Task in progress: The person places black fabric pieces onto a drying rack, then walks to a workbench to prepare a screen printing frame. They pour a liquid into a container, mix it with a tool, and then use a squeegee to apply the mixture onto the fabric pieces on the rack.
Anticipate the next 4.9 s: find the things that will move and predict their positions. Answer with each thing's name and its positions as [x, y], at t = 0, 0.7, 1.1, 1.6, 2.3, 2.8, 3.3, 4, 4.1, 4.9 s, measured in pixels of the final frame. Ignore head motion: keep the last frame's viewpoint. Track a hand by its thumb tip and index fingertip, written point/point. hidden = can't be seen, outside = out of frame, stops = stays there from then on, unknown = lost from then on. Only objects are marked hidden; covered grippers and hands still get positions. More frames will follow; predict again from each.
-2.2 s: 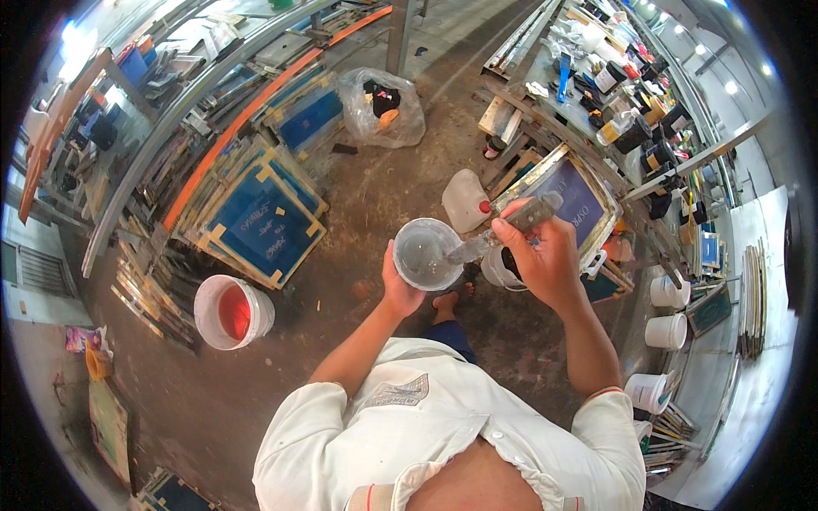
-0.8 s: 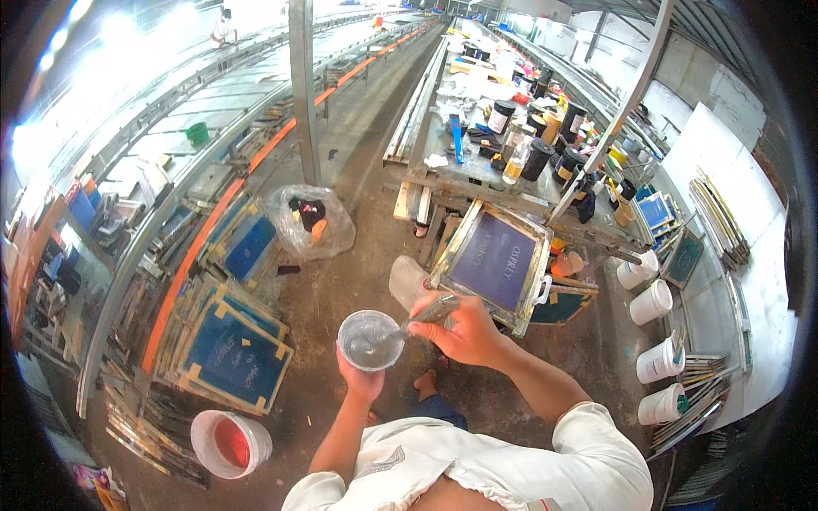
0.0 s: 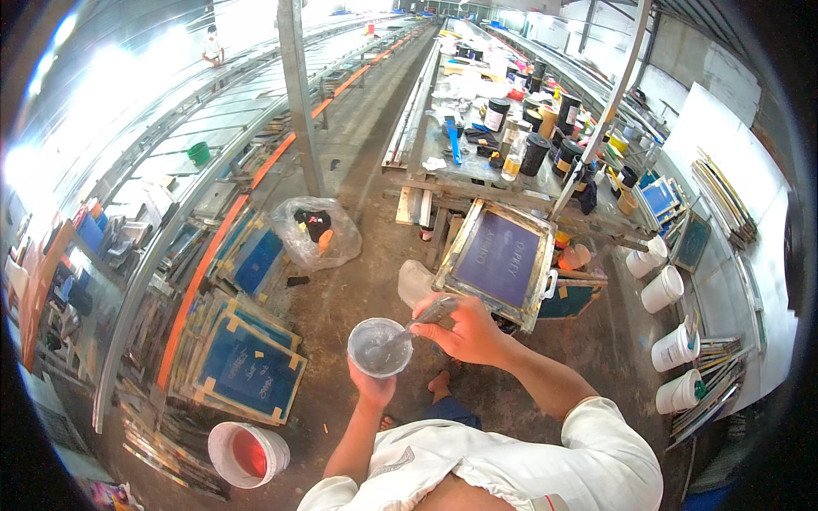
clear plastic cup: [380, 347] [390, 349] [394, 346] [398, 350] [384, 348] [385, 346] [389, 350] [389, 347] [394, 348] [384, 347]
metal mixing spatula: [414, 326] [419, 321] [429, 311] [419, 314] [410, 319] [418, 326] [414, 336] [420, 330] stops

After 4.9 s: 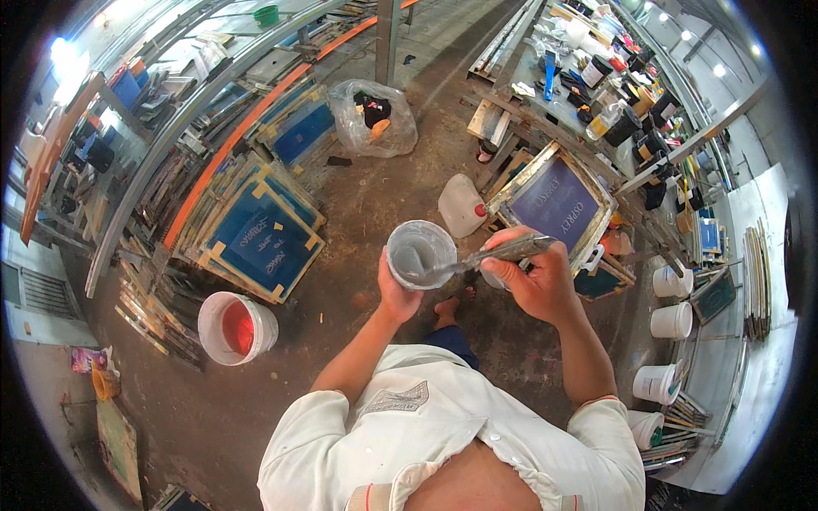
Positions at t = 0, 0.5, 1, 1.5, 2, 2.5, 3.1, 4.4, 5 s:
clear plastic cup: [422, 254] [430, 260] [422, 258] [427, 260] [429, 260] [421, 255] [435, 264] [520, 220] [548, 191]
metal mixing spatula: [486, 257] [480, 249] [484, 248] [476, 255] [473, 232] [478, 249] [477, 237] [595, 203] [618, 185]
left hand: [387, 253]/[414, 237] [395, 249]/[424, 239] [390, 248]/[417, 237] [389, 249]/[420, 238] [392, 249]/[422, 239] [388, 248]/[414, 236] [401, 251]/[427, 239] [505, 200]/[523, 205] [539, 164]/[551, 178]
right hand: [485, 261]/[490, 245] [476, 261]/[482, 241] [476, 252]/[484, 239] [472, 257]/[477, 245] [469, 245]/[476, 234] [477, 256]/[483, 241] [474, 249]/[481, 233] [587, 207]/[594, 201] [616, 185]/[619, 186]

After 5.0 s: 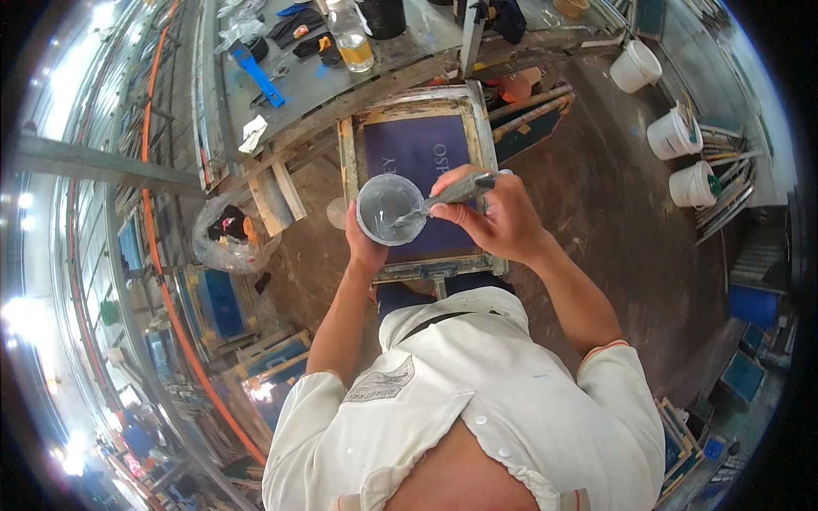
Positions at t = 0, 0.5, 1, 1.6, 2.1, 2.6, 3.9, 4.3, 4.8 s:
clear plastic cup: [391, 210] [389, 214] [377, 175] [366, 129] [388, 112] [382, 115] [359, 133] [245, 101] [236, 93]
metal mixing spatula: [441, 201] [460, 194] [455, 163] [432, 128] [454, 126] [460, 121] [401, 150] [287, 100] [301, 97]
wooden-handled squeegee: [276, 198] [276, 198] [276, 198] [276, 198] [276, 198] [276, 198] [276, 198] [276, 198] [300, 204]
left hand: [351, 201]/[379, 187] [352, 206]/[379, 195] [339, 172]/[364, 161] [336, 119]/[351, 120] [369, 94]/[373, 101] [358, 99]/[363, 101] [325, 150]/[353, 129] [237, 141]/[273, 119] [289, 208]/[292, 220]
right hand: [437, 209]/[444, 193] [468, 195]/[466, 182] [467, 161]/[466, 146] [439, 119]/[440, 110] [469, 118]/[472, 109] [475, 110]/[478, 103] [361, 155]/[353, 134] [244, 109]/[236, 99] [269, 113]/[278, 83]

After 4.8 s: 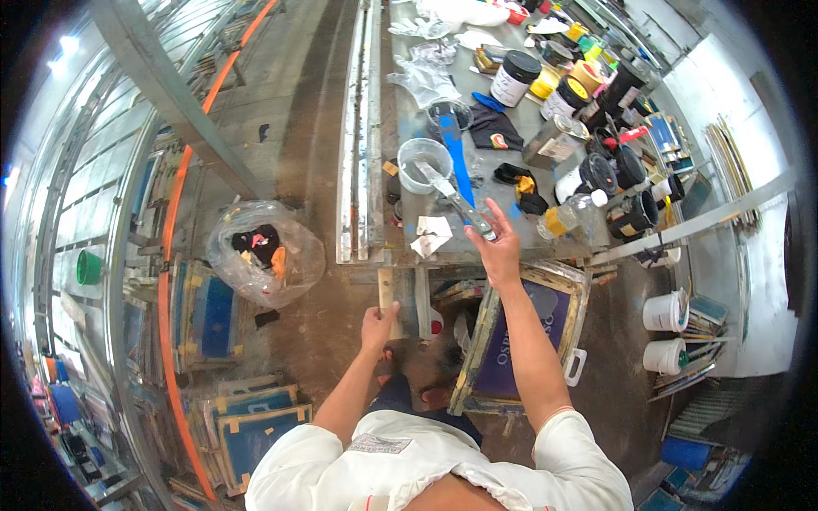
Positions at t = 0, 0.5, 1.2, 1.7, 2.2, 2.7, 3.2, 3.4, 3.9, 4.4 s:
metal mixing spatula: [458, 202] [424, 185] hidden hidden hidden hidden hidden hidden hidden hidden
wooden-handled squeegee: [404, 304] [408, 354] [446, 431] outside outside outside outside outside outside hidden
purple OSPREY printing screen: [521, 340] [521, 340] [496, 372] outside outside outside outside outside [108, 488] [76, 455]
left hand: [395, 305]/[383, 311] [397, 351]/[403, 357] [434, 443]/[442, 444] outside outside outside outside outside unknown
right hand: [469, 232]/[486, 202] [598, 315]/[584, 323] [569, 350]/[562, 347] [408, 495]/[424, 492] outside outside outside outside [96, 478]/[97, 476] unknown

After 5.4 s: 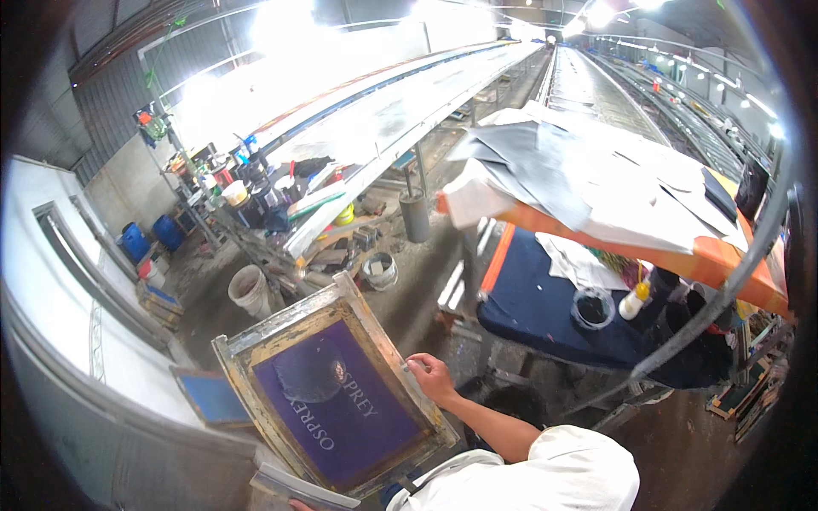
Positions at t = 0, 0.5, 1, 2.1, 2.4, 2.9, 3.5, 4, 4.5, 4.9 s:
wooden-handled squeegee: [302, 489] [269, 270] [358, 172] [530, 120] [552, 113] [547, 118] [580, 122] [563, 122] [544, 120] [562, 123]
purple OSPREY printing screen: [334, 395] [348, 238] [425, 177] [561, 136] [569, 130] [561, 138] stops
left hand: [291, 490]/[294, 481] [251, 269]/[264, 269] [346, 165]/[357, 173] [528, 111]/[532, 123] [548, 104]/[551, 116] [547, 112]/[548, 120] [577, 120]/[579, 120] [561, 120]/[564, 119] [542, 119]/[544, 117] [559, 121]/[561, 120]
right hand: [410, 361]/[409, 359] [410, 222]/[410, 224] [470, 163]/[473, 165] [582, 137]/[585, 141] [581, 131]/[584, 135] [563, 134]/[565, 136] stops

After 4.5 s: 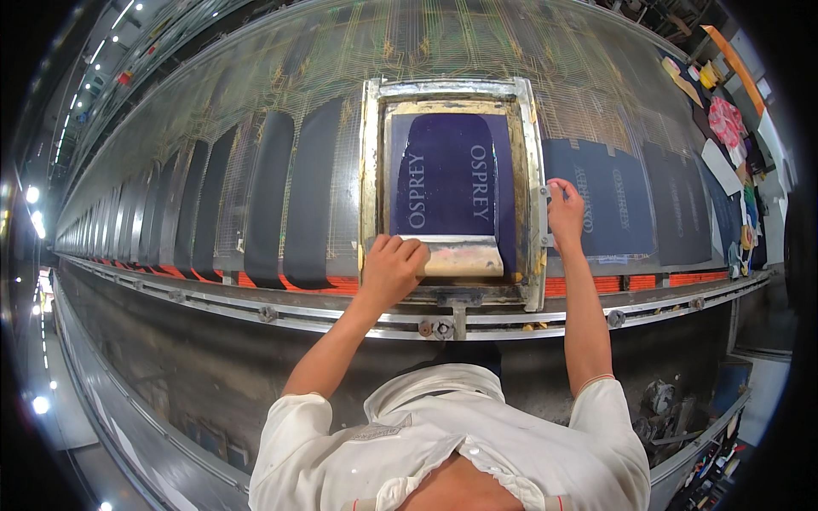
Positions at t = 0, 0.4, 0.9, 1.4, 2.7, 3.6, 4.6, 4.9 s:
wooden-handled squeegee: [445, 257] [447, 185] [454, 110] [458, 239] [461, 243] [378, 252] [288, 213] [291, 152]
purple OSPREY printing screen: [451, 195] [447, 206] [452, 201] [452, 201] [452, 201] [389, 191] [311, 208] [290, 196]
left hand: [414, 266]/[423, 254] [425, 194]/[418, 184] [431, 124]/[422, 112] [425, 241]/[428, 230] [423, 243]/[429, 236] [344, 261]/[350, 245] [266, 214]/[270, 205] [277, 164]/[278, 156]
right hand: [551, 185]/[547, 184] [541, 182]/[544, 179] [475, 122]/[478, 114] [495, 239]/[487, 224] [493, 248]/[487, 228] [485, 175]/[487, 177] [374, 195]/[385, 192] [305, 147]/[321, 132]

